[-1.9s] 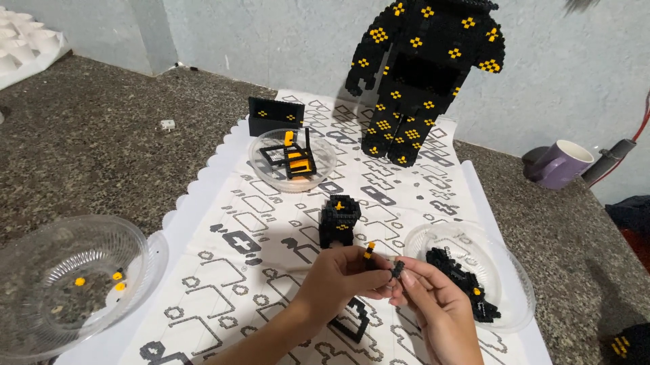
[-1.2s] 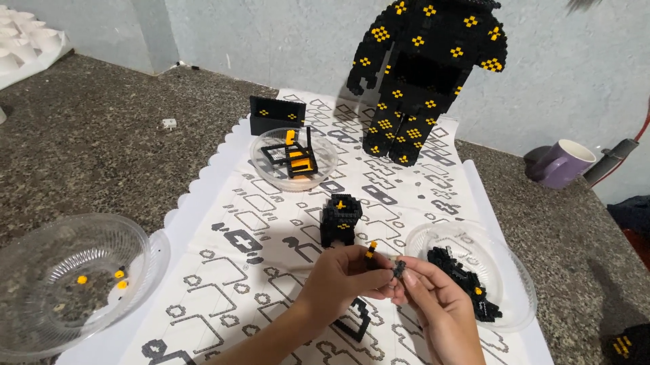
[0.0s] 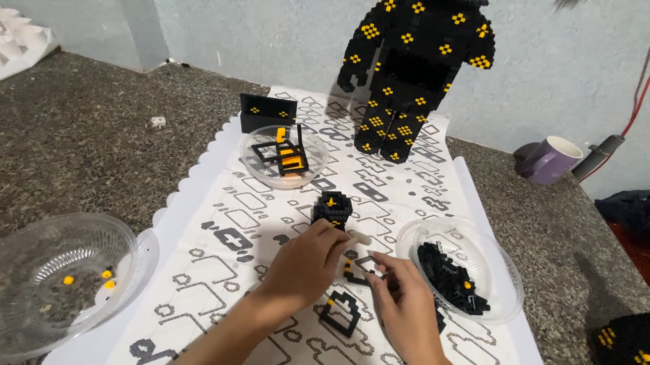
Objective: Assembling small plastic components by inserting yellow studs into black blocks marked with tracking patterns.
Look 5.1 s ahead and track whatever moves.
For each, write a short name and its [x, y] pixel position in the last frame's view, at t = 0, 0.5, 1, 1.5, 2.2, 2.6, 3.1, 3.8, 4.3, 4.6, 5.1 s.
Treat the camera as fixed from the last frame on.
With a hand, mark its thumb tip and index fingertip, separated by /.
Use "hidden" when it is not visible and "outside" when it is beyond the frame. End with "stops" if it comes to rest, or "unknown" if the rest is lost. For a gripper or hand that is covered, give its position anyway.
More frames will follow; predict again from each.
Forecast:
small black and yellow brick assembly: [357, 275] [362, 268] [367, 272] [360, 267] [357, 265] [359, 265] [357, 261] [367, 267] [381, 260] stops
small white plastic hammer tool: [357, 238] [367, 247] [372, 260] [371, 239] [353, 245] [372, 246] [362, 237] [377, 247] [369, 259] [373, 245] [369, 259]
left hand: [347, 239]/[351, 243] [356, 248]/[359, 249] [363, 258]/[370, 257] [359, 249]/[369, 249] [340, 248]/[351, 245] [358, 250]/[368, 242] [350, 243]/[360, 237] [364, 258]/[368, 260] [357, 259]/[367, 251] [363, 249]/[370, 246] [359, 255]/[368, 250]
right hand: [370, 279]/[370, 255] [363, 279]/[380, 242] [365, 277]/[374, 247] [366, 284]/[369, 257] [365, 284]/[364, 261] [365, 284]/[381, 245] [367, 285]/[372, 250] [379, 281]/[386, 246] stops

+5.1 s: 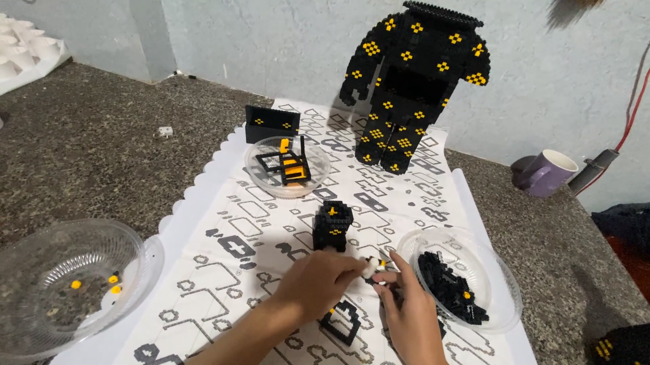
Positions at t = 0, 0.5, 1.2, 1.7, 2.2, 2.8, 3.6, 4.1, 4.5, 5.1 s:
small black and yellow brick assembly: [380, 272] [375, 271] [373, 277] [372, 275] [372, 271] [376, 269] [375, 260] [376, 263] [376, 260] [356, 243]
small white plastic hammer tool: [370, 268] [373, 254] [364, 266] [366, 268] [359, 270] [357, 251] [389, 270] stops
left hand: [361, 263]/[369, 259] [363, 260]/[372, 254] [361, 267]/[370, 265] [359, 272]/[371, 269] [358, 266]/[365, 271] [351, 260]/[352, 249] [373, 273]/[365, 262] [378, 281]/[362, 274] [373, 273]/[366, 264] [355, 251]/[359, 252]
right hand: [382, 288]/[390, 254] [381, 288]/[395, 250] [380, 288]/[393, 250] [380, 290]/[394, 252] [380, 289]/[392, 252] [381, 289]/[396, 251] [384, 281]/[398, 249] [388, 282]/[401, 250] [419, 279]/[425, 242] [451, 296]/[455, 261]

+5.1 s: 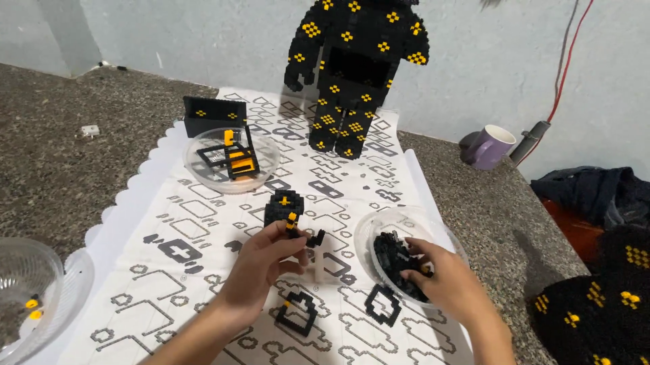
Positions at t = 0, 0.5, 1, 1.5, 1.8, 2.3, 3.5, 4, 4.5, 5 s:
small black and yellow brick assembly: [303, 232] [305, 233] [306, 234] [310, 238] [311, 244] [317, 252] [319, 264] stops
tiny black brick: hidden [414, 262] [414, 251] [416, 243] [378, 249] [346, 261] [341, 270] stops
left hand: [303, 240]/[307, 241] [305, 241]/[307, 241] [304, 241]/[307, 241] [311, 247]/[305, 244] [315, 253]/[314, 250] [323, 261]/[310, 257] [330, 273]/[332, 268] stops
right hand: [402, 273]/[405, 238] [416, 272]/[408, 243] [418, 265]/[413, 231] [414, 250]/[413, 231] [372, 259]/[376, 243] [345, 274]/[346, 257] [343, 280]/[352, 243] [344, 279]/[351, 246] [348, 270]/[353, 239] [346, 271]/[351, 237]

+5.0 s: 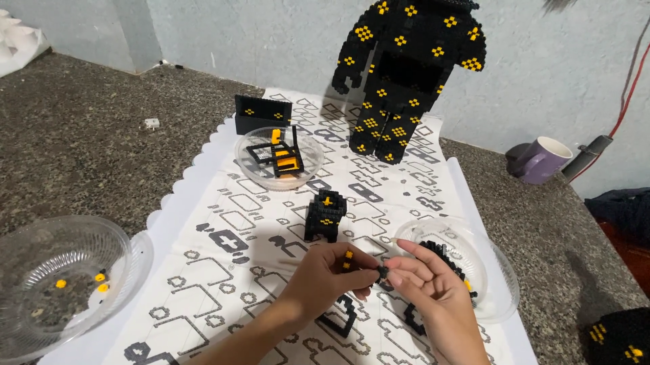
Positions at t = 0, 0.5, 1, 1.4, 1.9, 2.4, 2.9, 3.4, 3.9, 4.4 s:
small white plastic hammer tool: [378, 259] [378, 259] [378, 259] [378, 259] hidden hidden hidden [335, 262] [376, 249] [366, 251]
left hand: [378, 274]/[377, 270] [373, 267]/[372, 263] [371, 268]/[369, 258] [371, 268]/[369, 253] [370, 271]/[366, 255] [370, 271]/[360, 265] [365, 263]/[362, 253] [327, 265]/[329, 270] [360, 254]/[358, 256] [356, 258]/[348, 270]
right hand: [392, 275]/[396, 242] [388, 279]/[394, 247] [382, 280]/[388, 254] [381, 282]/[386, 253] [385, 281]/[390, 257] [383, 282]/[388, 260] [379, 280]/[378, 254] [375, 275]/[377, 254] [377, 283]/[384, 252] [377, 282]/[388, 249]

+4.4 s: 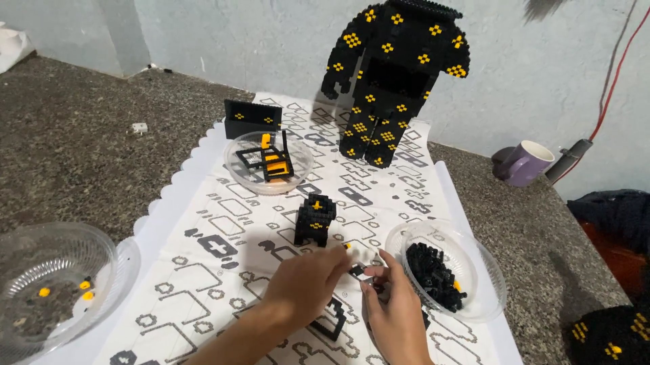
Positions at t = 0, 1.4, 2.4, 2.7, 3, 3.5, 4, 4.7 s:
small white plastic hammer tool: [355, 254] [351, 242] [345, 230] [346, 232] [352, 233] [364, 256] stops
left hand: [347, 261]/[339, 274] [336, 251]/[328, 266] [333, 237]/[331, 252] [333, 240]/[327, 253] [339, 241]/[337, 248] [346, 263]/[342, 272] [344, 263]/[343, 272] [340, 261]/[340, 270]
right hand: [367, 285]/[379, 252] [363, 285]/[367, 255] [363, 284]/[365, 255] [361, 283]/[366, 256] [362, 283]/[366, 257] [365, 284]/[377, 253] stops

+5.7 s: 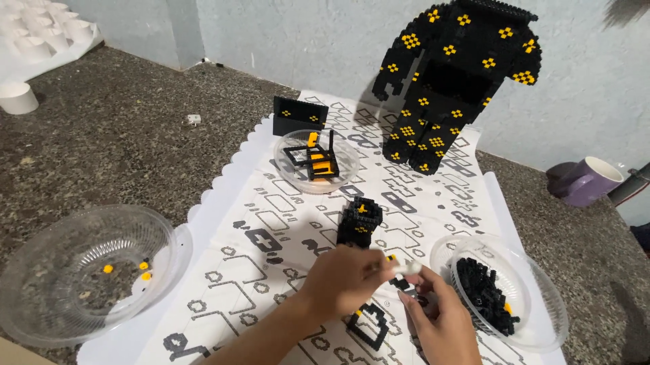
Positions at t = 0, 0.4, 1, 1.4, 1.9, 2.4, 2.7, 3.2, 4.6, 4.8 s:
small white plastic hammer tool: [409, 268] [412, 268] [412, 277] [403, 257] [390, 242] [392, 250] stops
left hand: [388, 272]/[382, 282] [396, 277]/[388, 286] [398, 279]/[389, 285] [386, 261]/[388, 258] [367, 266]/[384, 249] [367, 274]/[370, 259] [262, 263]/[237, 236] [244, 269]/[211, 220] [244, 270]/[214, 221] [256, 270]/[233, 220]

